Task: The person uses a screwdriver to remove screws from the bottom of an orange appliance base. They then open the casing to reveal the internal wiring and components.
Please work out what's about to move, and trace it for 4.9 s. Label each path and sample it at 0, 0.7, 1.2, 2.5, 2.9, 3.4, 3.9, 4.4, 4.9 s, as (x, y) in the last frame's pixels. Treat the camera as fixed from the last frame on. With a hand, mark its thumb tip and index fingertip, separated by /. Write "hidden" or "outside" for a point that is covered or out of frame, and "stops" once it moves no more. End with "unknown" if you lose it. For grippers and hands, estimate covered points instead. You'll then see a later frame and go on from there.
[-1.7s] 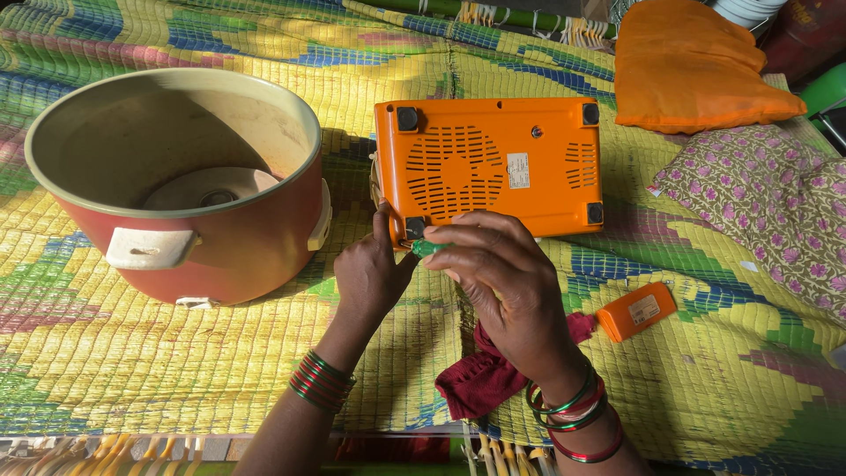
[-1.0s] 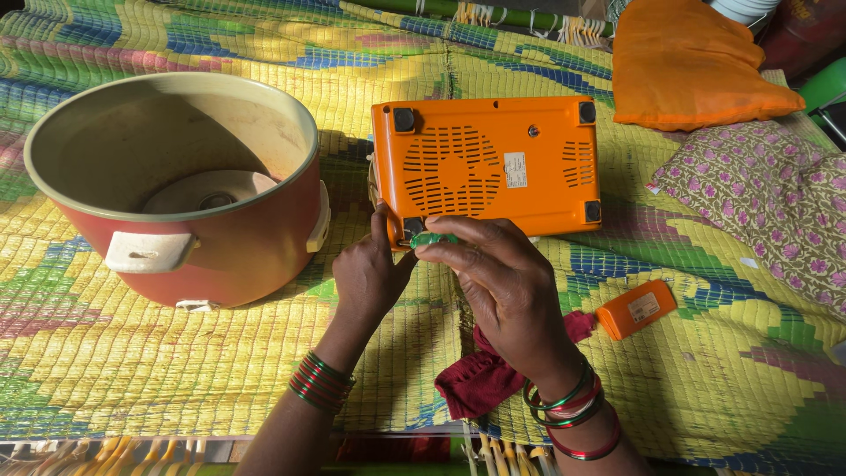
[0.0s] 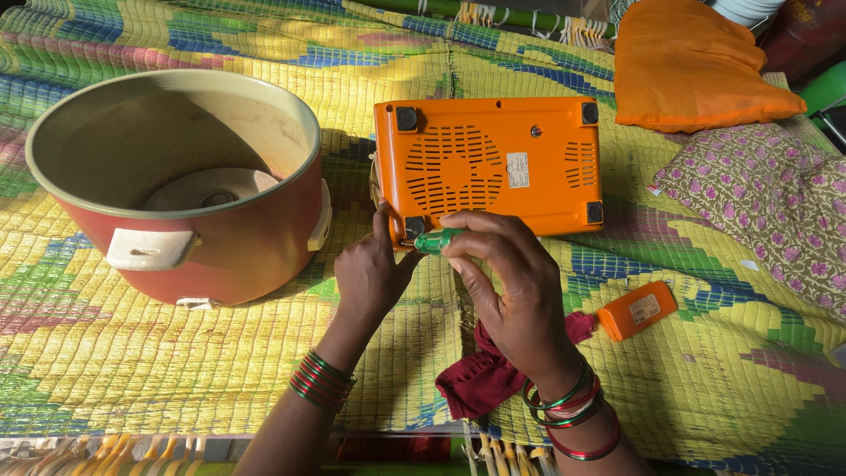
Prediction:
right hand: (451, 260)/(453, 248) (442, 270)/(433, 257) (436, 274)/(438, 268) (429, 274)/(438, 233) (434, 267)/(445, 239) (431, 274)/(441, 271) (430, 273)/(446, 261) (442, 278)/(443, 265) (443, 268)/(432, 255)

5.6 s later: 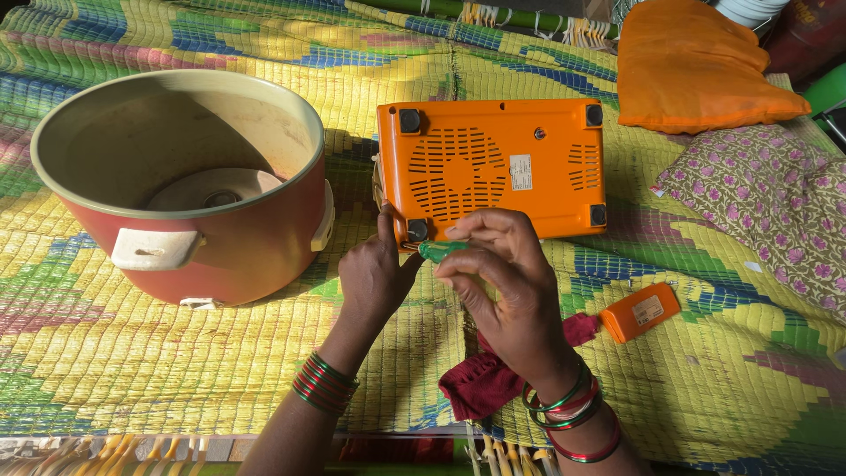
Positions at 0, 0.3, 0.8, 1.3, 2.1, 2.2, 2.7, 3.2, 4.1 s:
green-handled screwdriver: (434, 250) (428, 245) (431, 248) (512, 262) (639, 282) (627, 286) (608, 286) stops
orange appliance base cover: (493, 171) (493, 170) (493, 171) (494, 173) (487, 170) (487, 169) (486, 183) stops
left hand: (426, 258)/(383, 202) (424, 255)/(384, 203) (430, 255)/(386, 204) (433, 257)/(383, 205) (422, 250)/(378, 200) (422, 248)/(377, 197) (422, 265)/(375, 197) (415, 256)/(374, 206) (379, 234)/(376, 215)
right hand: (442, 276)/(441, 266) (452, 274)/(432, 259) (443, 264)/(435, 231) (537, 258)/(563, 223) (622, 229)/(629, 227) (616, 227)/(617, 226) (593, 223)/(589, 220) (592, 223)/(592, 219) (591, 224)/(597, 218)

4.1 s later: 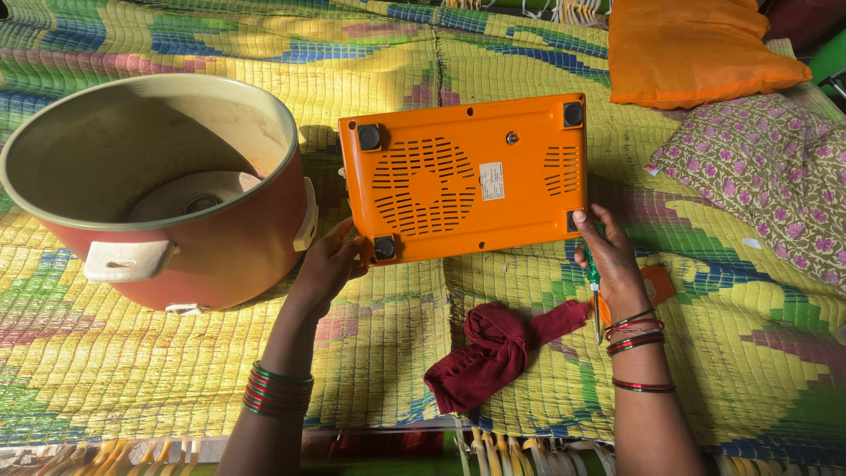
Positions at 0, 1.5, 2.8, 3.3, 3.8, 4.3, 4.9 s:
green-handled screwdriver: (594, 278) (582, 274) (553, 265) (560, 295) (584, 303) (561, 243) (577, 276)
orange appliance base cover: (465, 180) (465, 201) (462, 218) (461, 219) (459, 210) (438, 189) (455, 209)
left hand: (359, 237)/(357, 216) (349, 219)/(374, 225) (333, 241)/(371, 234) (332, 239)/(370, 235) (336, 264)/(377, 257) (344, 267)/(369, 260) (338, 255)/(374, 258)
right hand: (577, 214)/(586, 207) (569, 216)/(572, 213) (551, 247)/(566, 204) (553, 242)/(568, 207) (551, 218)/(587, 191) (525, 182)/(538, 150) (546, 220)/(557, 186)

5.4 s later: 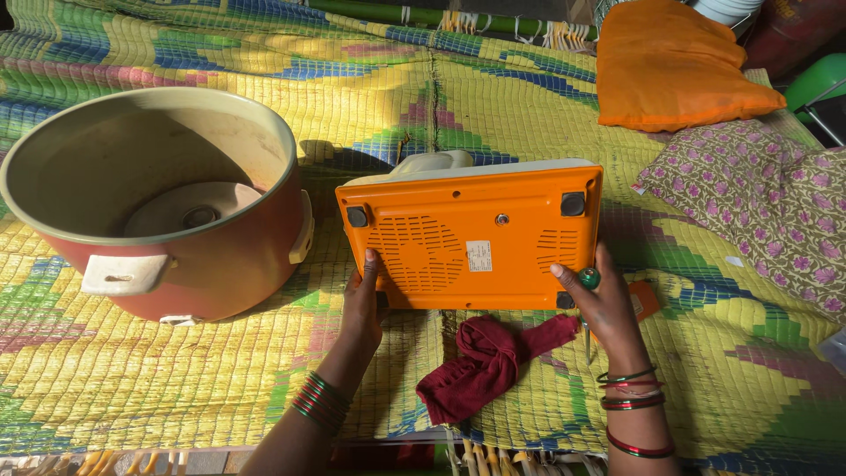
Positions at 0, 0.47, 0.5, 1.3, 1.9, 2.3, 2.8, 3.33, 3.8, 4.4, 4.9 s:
green-handled screwdriver: (587, 304) (657, 307) (660, 308) (648, 342) (655, 339) (661, 337) stops
orange appliance base cover: (471, 241) (471, 240) (471, 240) (471, 240) (471, 242) (473, 243) (475, 244) (484, 247) (544, 271) (475, 369) (524, 352)
white appliance body: (443, 164) (446, 163) (446, 162) (447, 162) (449, 163) (450, 164) (450, 162) (449, 160) (514, 134) (498, 202) (486, 194)
left hand: (370, 257)/(379, 267) (370, 254)/(378, 264) (370, 254)/(378, 265) (371, 253)/(376, 264) (371, 254)/(376, 262) (371, 254)/(377, 263) (373, 255)/(381, 264) (347, 248)/(376, 243) (354, 225)/(390, 207) (375, 208)/(408, 192) (369, 202)/(402, 188)
right hand: (555, 269)/(575, 242) (674, 251)/(701, 238) (687, 249)/(711, 238) (645, 299)/(665, 301) (618, 265)/(624, 262) (614, 265)/(617, 260) (587, 239)/(584, 198) (563, 237)/(584, 208) (670, 335)/(770, 264) (819, 349)/(756, 299) (773, 278)/(707, 260)

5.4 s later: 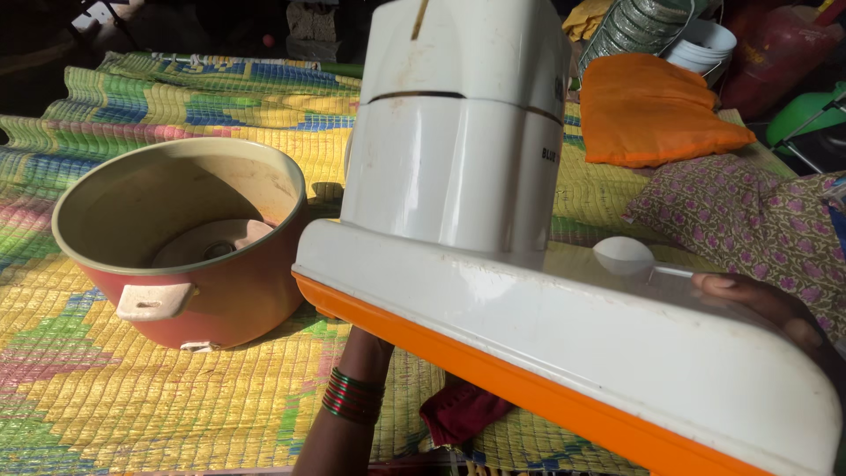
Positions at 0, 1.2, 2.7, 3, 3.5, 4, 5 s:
orange appliance base cover: (509, 383) (460, 233) stops
white appliance body: (489, 225) (429, 174) stops
small metal screw: hidden (481, 299) hidden (501, 302) (489, 329) (502, 327) hidden
left hand: (373, 233)/(403, 222) (356, 242)/(380, 250) (458, 365)/(456, 359) (462, 356)/(457, 349) (498, 338)/(499, 321) (495, 337)/(497, 322) (444, 304)/(439, 287)
right hand: (790, 320)/(717, 294) (545, 215)/(540, 207) (490, 294)/(487, 290) (494, 307)/(497, 301) (509, 332)/(498, 329) (516, 326)/(509, 320) (645, 264)/(640, 257)

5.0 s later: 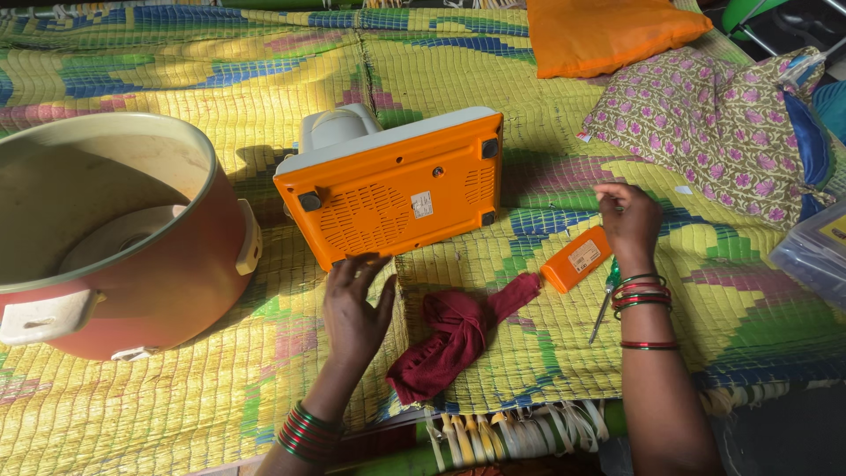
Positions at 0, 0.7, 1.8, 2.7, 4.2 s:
orange appliance base cover: (394, 194) (396, 197) (416, 217) (438, 273) (432, 281)
white appliance body: (357, 135) (352, 134) (370, 165) stops
left hand: (393, 278)/(385, 260) (343, 251)/(293, 219) (331, 259)/(301, 245) (314, 302)/(325, 296) (315, 294)/(309, 278)
right hand: (602, 195)/(596, 188) (472, 196)/(505, 160) (497, 211)/(522, 176) (522, 271)/(534, 227) (526, 238)/(520, 234)

